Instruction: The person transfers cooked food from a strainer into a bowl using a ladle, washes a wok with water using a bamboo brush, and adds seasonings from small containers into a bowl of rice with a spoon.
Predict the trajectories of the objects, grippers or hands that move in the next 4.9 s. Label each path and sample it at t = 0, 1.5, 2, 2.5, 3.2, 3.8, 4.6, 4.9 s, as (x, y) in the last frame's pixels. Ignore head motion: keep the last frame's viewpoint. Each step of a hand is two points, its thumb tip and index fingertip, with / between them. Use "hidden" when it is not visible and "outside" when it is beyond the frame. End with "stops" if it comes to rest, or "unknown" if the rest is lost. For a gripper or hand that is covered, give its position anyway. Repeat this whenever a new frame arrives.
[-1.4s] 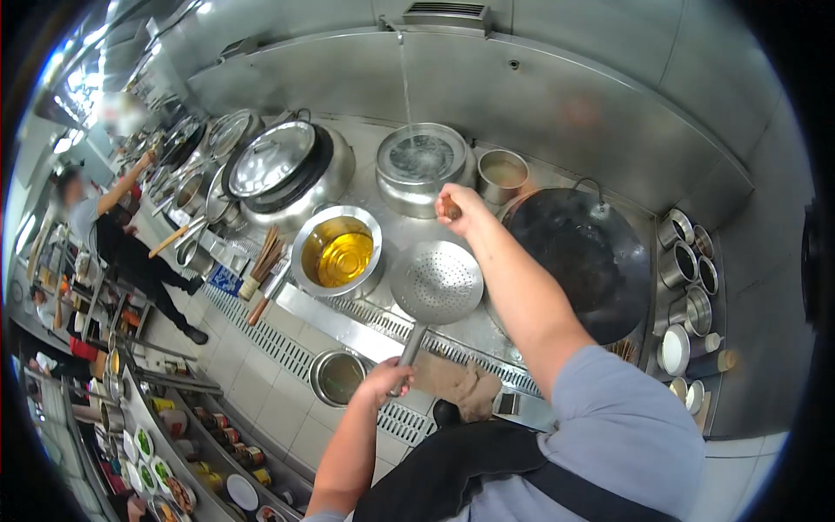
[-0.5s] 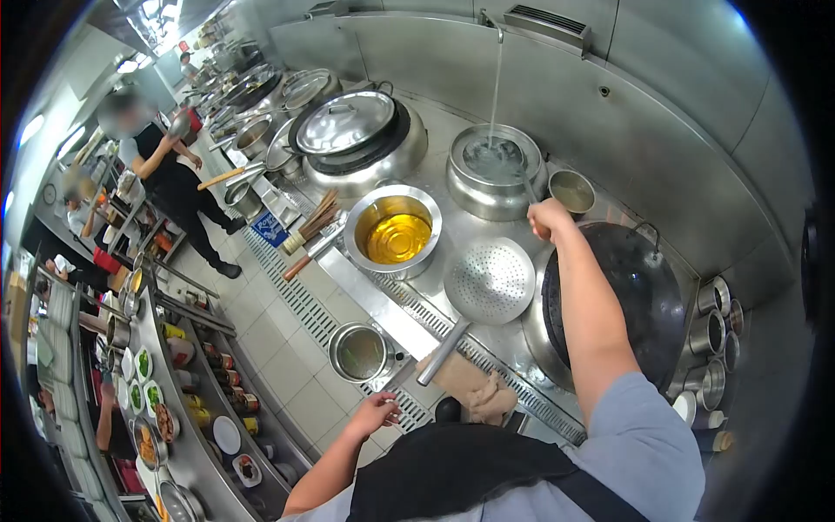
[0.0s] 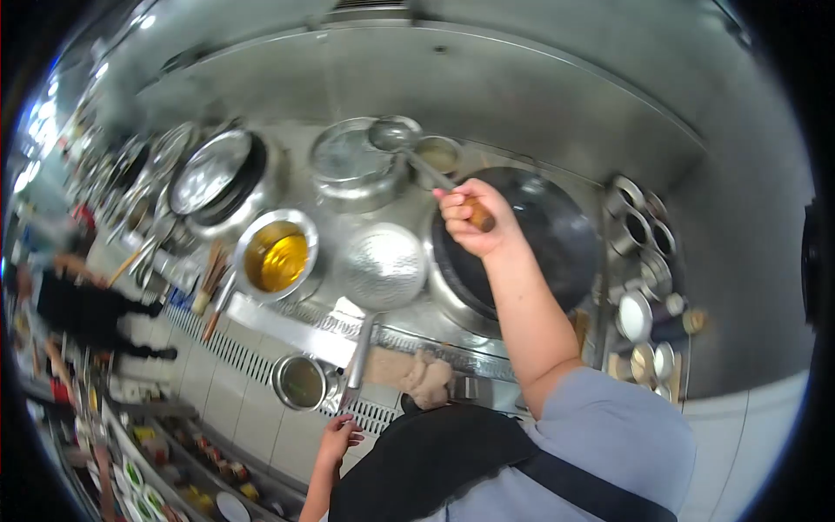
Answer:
steel ladle with wooden handle: (428, 170) (603, 354) stops
bamboo wok brush: (579, 329) (579, 329) (587, 360) (554, 275) (472, 235) (509, 212) (502, 226) (513, 211)
left hand: (354, 421)/(353, 416) (497, 355)/(493, 342) (491, 359)/(488, 347) (512, 343)/(517, 319) (514, 351)/(516, 321) (512, 356)/(515, 321) stops
right hand: (460, 190)/(444, 193) (579, 399)/(597, 378) (578, 407)/(596, 377) (582, 317)/(586, 287) (499, 253)/(502, 238) (519, 233)/(522, 234) (508, 243)/(501, 236) (519, 236)/(523, 236)

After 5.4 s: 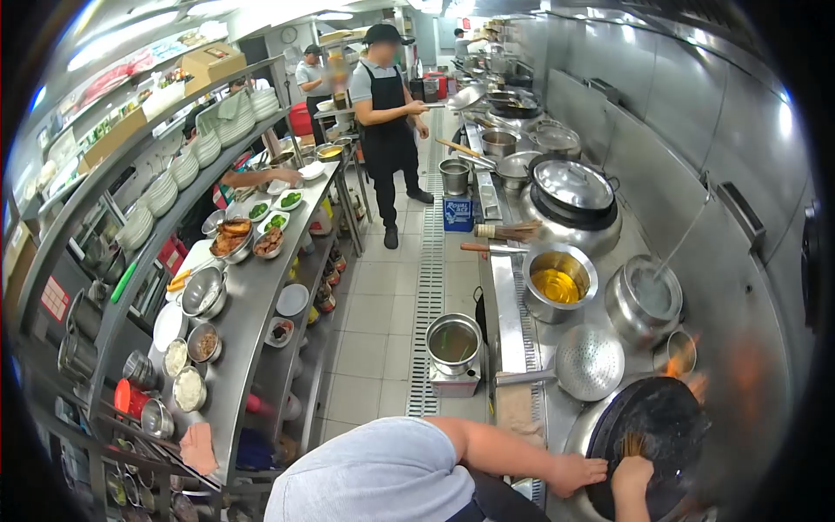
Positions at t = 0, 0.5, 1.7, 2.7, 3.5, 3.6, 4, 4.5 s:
bamboo wok brush: (633, 453) (671, 427) (693, 464) (672, 465) (678, 462) (679, 467) (643, 445) (677, 411)
left hand: (565, 493)/(602, 476) (572, 484)/(604, 473) (594, 495)/(595, 490) (598, 496)/(592, 491) (600, 492)/(594, 486) (600, 492)/(594, 486) stops
right hand: (638, 458)/(640, 459) (661, 444)/(658, 448) (677, 487)/(685, 480) (686, 482)/(684, 473) (691, 476)/(688, 467) (688, 477)/(687, 471) (642, 459)/(641, 462) (666, 431)/(664, 436)

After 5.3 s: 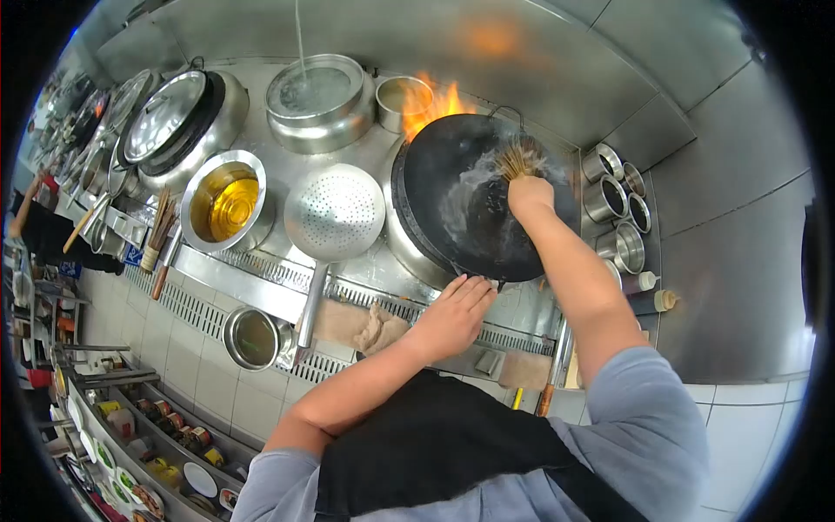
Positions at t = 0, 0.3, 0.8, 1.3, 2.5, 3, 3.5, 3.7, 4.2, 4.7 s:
bamboo wok brush: (521, 168) (500, 237) (522, 194) (504, 170) (514, 252) (563, 230) (513, 252) (567, 239) (596, 204) (471, 167)
left hand: (478, 319)/(492, 290) (478, 320)/(493, 290) (481, 320)/(495, 289) (484, 315)/(496, 288) (485, 319)/(497, 289) (484, 319)/(496, 288) (485, 318)/(497, 287) (483, 319)/(495, 289) (499, 306)/(505, 289) (500, 295)/(486, 293)
right hand: (517, 202)/(519, 205) (514, 252)/(517, 253) (557, 192)/(537, 187) (523, 192)/(523, 190) (559, 269)/(557, 265) (584, 251)/(573, 236) (559, 268)/(542, 241) (594, 258)/(577, 232) (625, 231)/(612, 210) (487, 190)/(487, 177)

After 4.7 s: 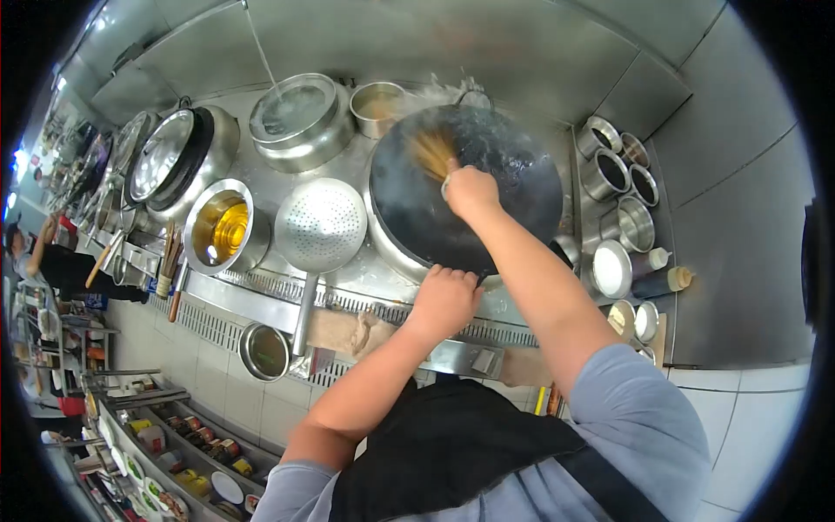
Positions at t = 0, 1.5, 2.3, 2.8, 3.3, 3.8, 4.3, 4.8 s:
black wok: (466, 191) (467, 188) (472, 192) (489, 234) (465, 159) (467, 215) (466, 194) (461, 188)
bamboo wok brush: (440, 162) (430, 195) (542, 179) (597, 292) (632, 269) (650, 240) (542, 92) (449, 208)
left hand: (478, 292)/(464, 290) (460, 307)/(468, 283) (481, 290)/(463, 292) (489, 329)/(463, 333) (427, 185)/(413, 202) (481, 306)/(451, 313) (480, 289)/(463, 291) (481, 288)/(470, 290)
right hand: (459, 183)/(460, 169) (463, 217)/(460, 204) (575, 215)/(566, 183) (633, 357)/(630, 311) (655, 324)/(650, 294) (673, 278)/(654, 242) (532, 116)/(549, 104) (481, 212)/(471, 192)

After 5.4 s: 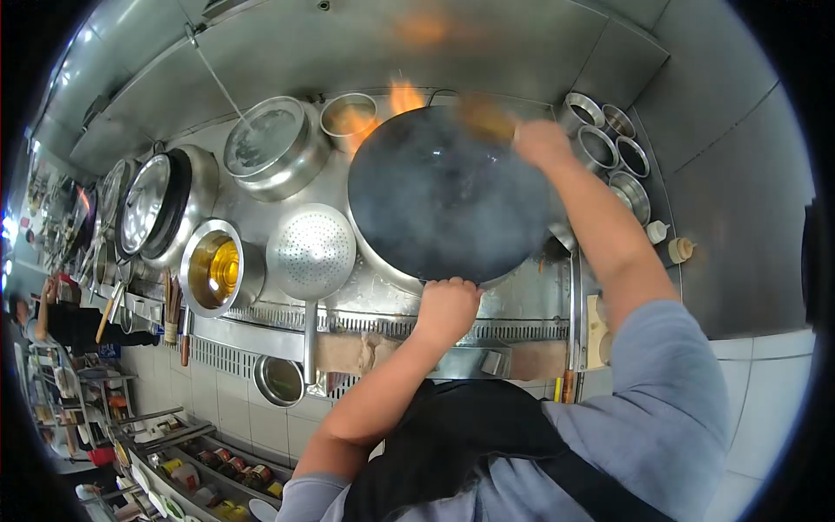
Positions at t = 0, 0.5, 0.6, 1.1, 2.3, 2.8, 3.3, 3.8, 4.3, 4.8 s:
bamboo wok brush: (493, 124) (502, 125) (497, 86) (494, 81) (511, 69) (516, 55) (504, 102) (531, 151) (514, 226) (529, 226)
left hand: (479, 294)/(464, 298) (476, 304)/(467, 294) (474, 306)/(467, 295) (469, 303)/(466, 292) (468, 302)/(465, 297) (468, 305)/(466, 292) (466, 303)/(465, 290) (450, 327)/(457, 297) stops
right hand: (503, 162)/(498, 149) (516, 155)/(516, 142) (497, 136)/(501, 129) (488, 141)/(496, 124) (513, 118)/(527, 96) (513, 103)/(528, 85) (514, 134)/(522, 114) (545, 174)/(542, 157) (541, 234)/(536, 208) (579, 284)/(579, 232)

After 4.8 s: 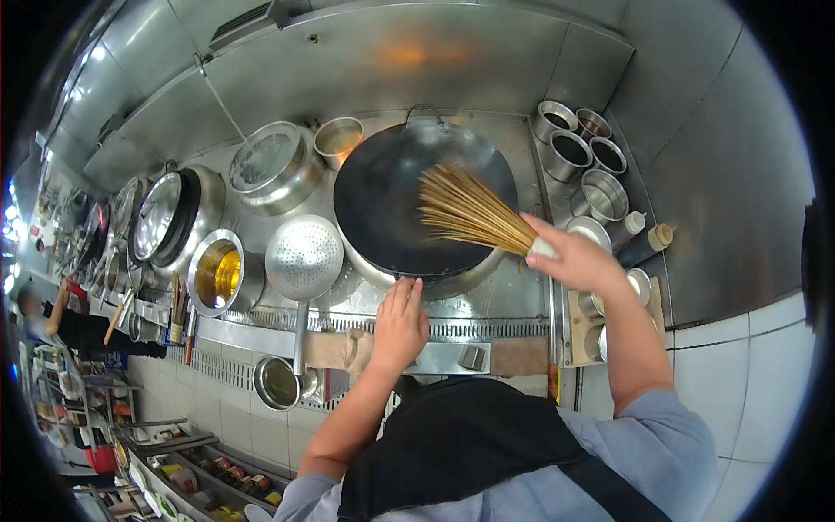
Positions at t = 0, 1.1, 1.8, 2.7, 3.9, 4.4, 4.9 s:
steel ladle with wooden handle: (555, 313) (565, 273) (265, 175) (252, 148) (270, 154) (274, 122) (415, 98)
bamboo wok brush: (485, 215) (507, 288) stops
left hand: (421, 313)/(418, 280) (392, 334)/(391, 303) (334, 470)/(329, 463) (322, 474)/(321, 473) (327, 456)/(325, 459) stops
right hand: (532, 261)/(530, 214) (553, 364)/(554, 345) (287, 204)/(290, 208) (273, 179)/(279, 182) (285, 189)/(287, 192) (278, 120)/(284, 122) (410, 73)/(412, 76)

